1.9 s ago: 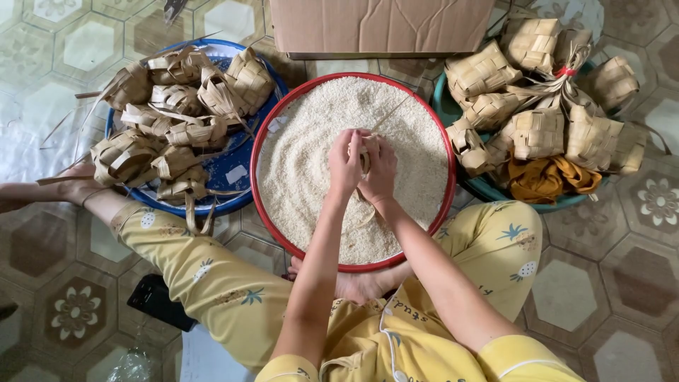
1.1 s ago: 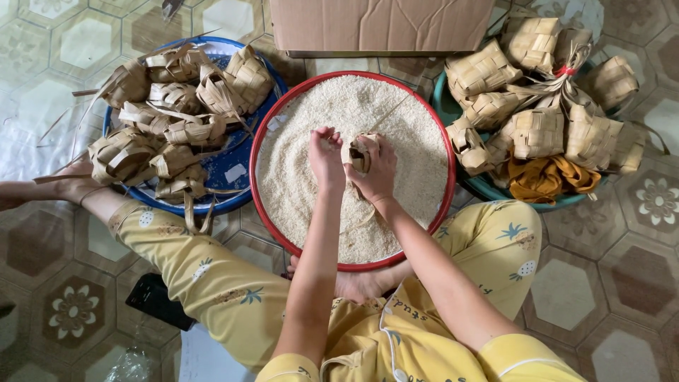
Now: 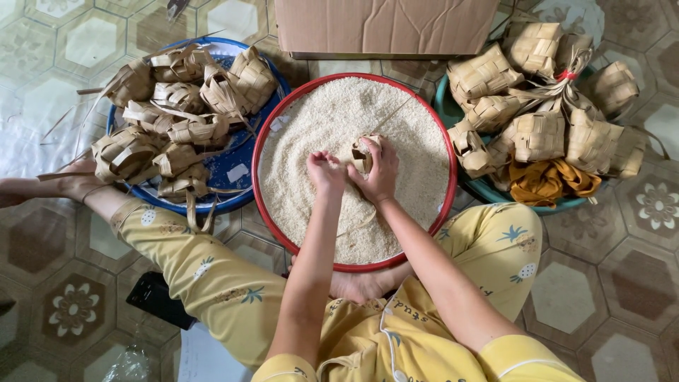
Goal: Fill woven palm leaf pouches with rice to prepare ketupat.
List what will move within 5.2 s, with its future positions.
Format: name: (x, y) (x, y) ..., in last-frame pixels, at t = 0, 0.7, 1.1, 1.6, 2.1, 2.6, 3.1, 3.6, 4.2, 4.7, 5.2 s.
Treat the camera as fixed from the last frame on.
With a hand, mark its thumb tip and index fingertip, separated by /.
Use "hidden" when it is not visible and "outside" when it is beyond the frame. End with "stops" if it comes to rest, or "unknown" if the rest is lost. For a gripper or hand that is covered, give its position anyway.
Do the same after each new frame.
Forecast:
left hand: (310, 154)/(317, 154) (331, 126)/(342, 131) (317, 142)/(329, 144) (362, 117)/(375, 127) (353, 141)/(356, 140) (363, 141)/(359, 143) (343, 143)/(348, 144) (324, 145)/(331, 143) (339, 130)/(348, 129) (322, 150)/(328, 149) (357, 128)/(368, 135)

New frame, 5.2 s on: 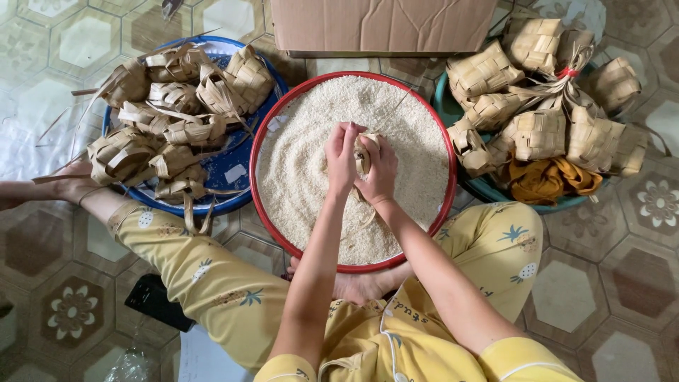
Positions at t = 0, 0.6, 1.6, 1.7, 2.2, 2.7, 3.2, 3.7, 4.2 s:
left hand: (352, 124)/(363, 130) (319, 152)/(324, 150) (328, 147)/(337, 142) (320, 150)/(329, 147) (343, 110)/(363, 116) (331, 145)/(336, 140) (364, 138)/(374, 139) (347, 198)/(323, 178) (343, 198)/(325, 174)

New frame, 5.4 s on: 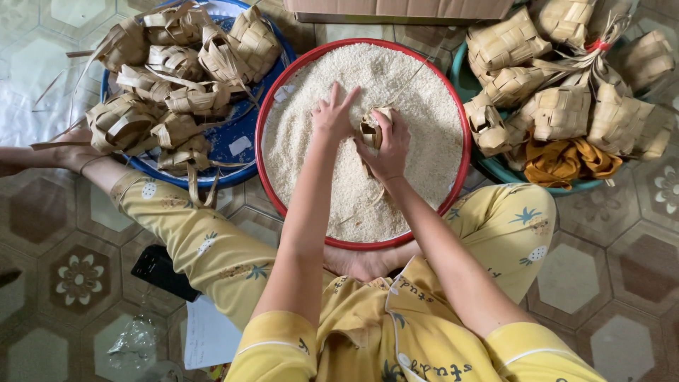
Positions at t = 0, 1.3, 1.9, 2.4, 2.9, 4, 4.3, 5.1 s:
left hand: (358, 139)/(359, 86) (353, 117)/(340, 119) (331, 121)/(329, 122) (335, 116)/(338, 126) (335, 117)/(338, 126) (334, 123)/(336, 122) (332, 127)/(336, 120) (332, 121)/(330, 119)

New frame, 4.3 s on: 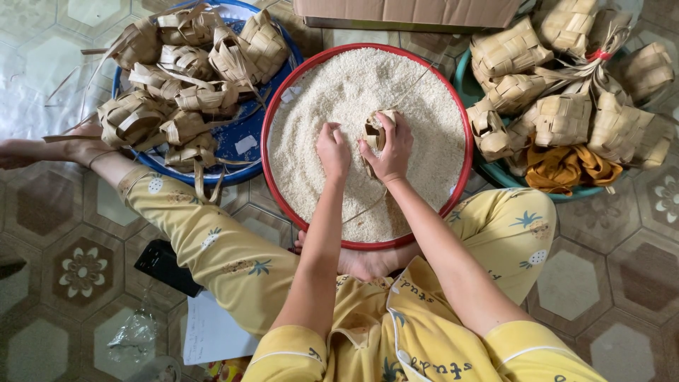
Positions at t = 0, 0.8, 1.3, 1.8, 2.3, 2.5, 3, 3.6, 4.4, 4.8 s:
left hand: (337, 132)/(341, 126) (337, 126)/(336, 125) (336, 126)/(336, 118) (331, 129)/(337, 100) (331, 136)/(342, 101) (352, 133)/(357, 106) (359, 140)/(338, 103) (355, 136)/(344, 105) (335, 137)/(342, 121) (337, 143)/(342, 116)

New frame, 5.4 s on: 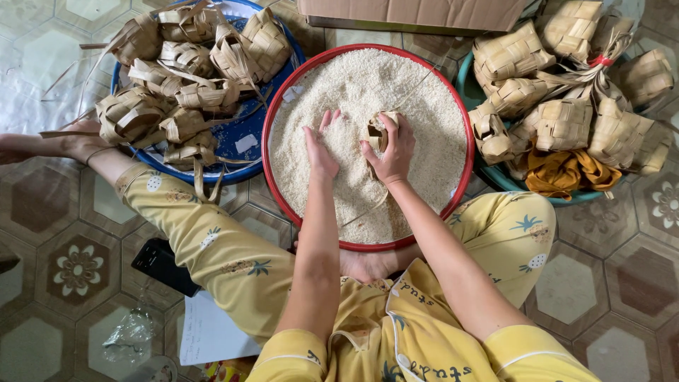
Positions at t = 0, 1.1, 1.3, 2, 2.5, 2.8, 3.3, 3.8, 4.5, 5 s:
left hand: (299, 126)/(323, 112) (300, 127)/(323, 114) (315, 126)/(326, 118) (365, 88)/(378, 92) (348, 118)/(353, 116) (323, 112)/(334, 113) (361, 81)/(381, 93) (331, 121)/(342, 120) (356, 86)/(374, 93) (326, 123)/(333, 125)

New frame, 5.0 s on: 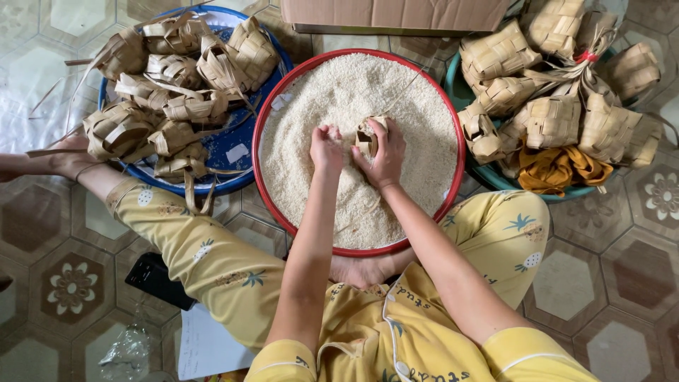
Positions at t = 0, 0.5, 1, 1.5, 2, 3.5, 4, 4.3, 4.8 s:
left hand: (319, 127)/(326, 130) (344, 84)/(368, 97) (334, 123)/(341, 124) (324, 93)/(344, 105) (340, 111)/(347, 114) (334, 130)/(346, 128) (322, 109)/(333, 117) (359, 93)/(379, 101) (346, 128)/(352, 128)

